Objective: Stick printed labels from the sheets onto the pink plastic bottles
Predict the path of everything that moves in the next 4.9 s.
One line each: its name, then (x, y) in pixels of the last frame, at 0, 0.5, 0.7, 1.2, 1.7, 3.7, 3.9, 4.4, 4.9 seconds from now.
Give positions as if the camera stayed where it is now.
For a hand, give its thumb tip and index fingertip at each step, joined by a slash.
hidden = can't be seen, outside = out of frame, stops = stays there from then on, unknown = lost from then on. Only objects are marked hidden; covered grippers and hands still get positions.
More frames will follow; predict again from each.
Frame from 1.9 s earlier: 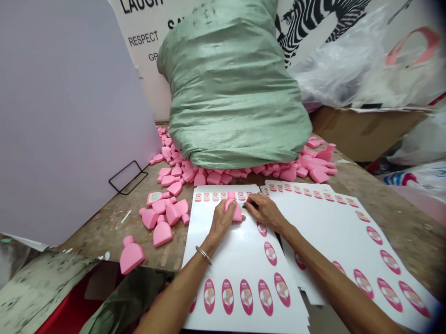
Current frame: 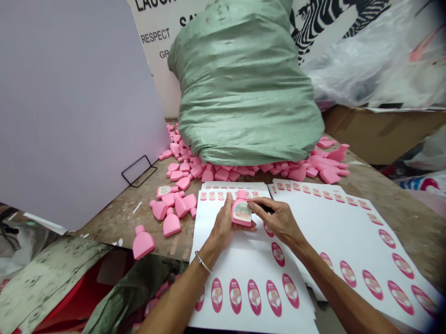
pink plastic bottle: (242, 211) (243, 210) (243, 211) (250, 225) (179, 218) hidden hidden hidden hidden
pink plastic bottle: hidden hidden hidden hidden hidden hidden (193, 200) (214, 218) (211, 217)
printed label sticker: (242, 212) (244, 213) (244, 212) (250, 227) (179, 218) hidden hidden hidden hidden
black tweezers: (266, 208) (265, 207) (265, 207) (267, 205) (277, 208) hidden (255, 205) (283, 228) (293, 230)
left hand: (230, 193)/(250, 205) (248, 202)/(253, 204) (256, 214)/(253, 205) (264, 239)/(260, 219) (187, 213)/(187, 213) unknown
right hand: (250, 205)/(247, 205) (249, 204)/(247, 203) (252, 204)/(250, 203) (248, 207)/(248, 199) (263, 205)/(263, 206) unknown

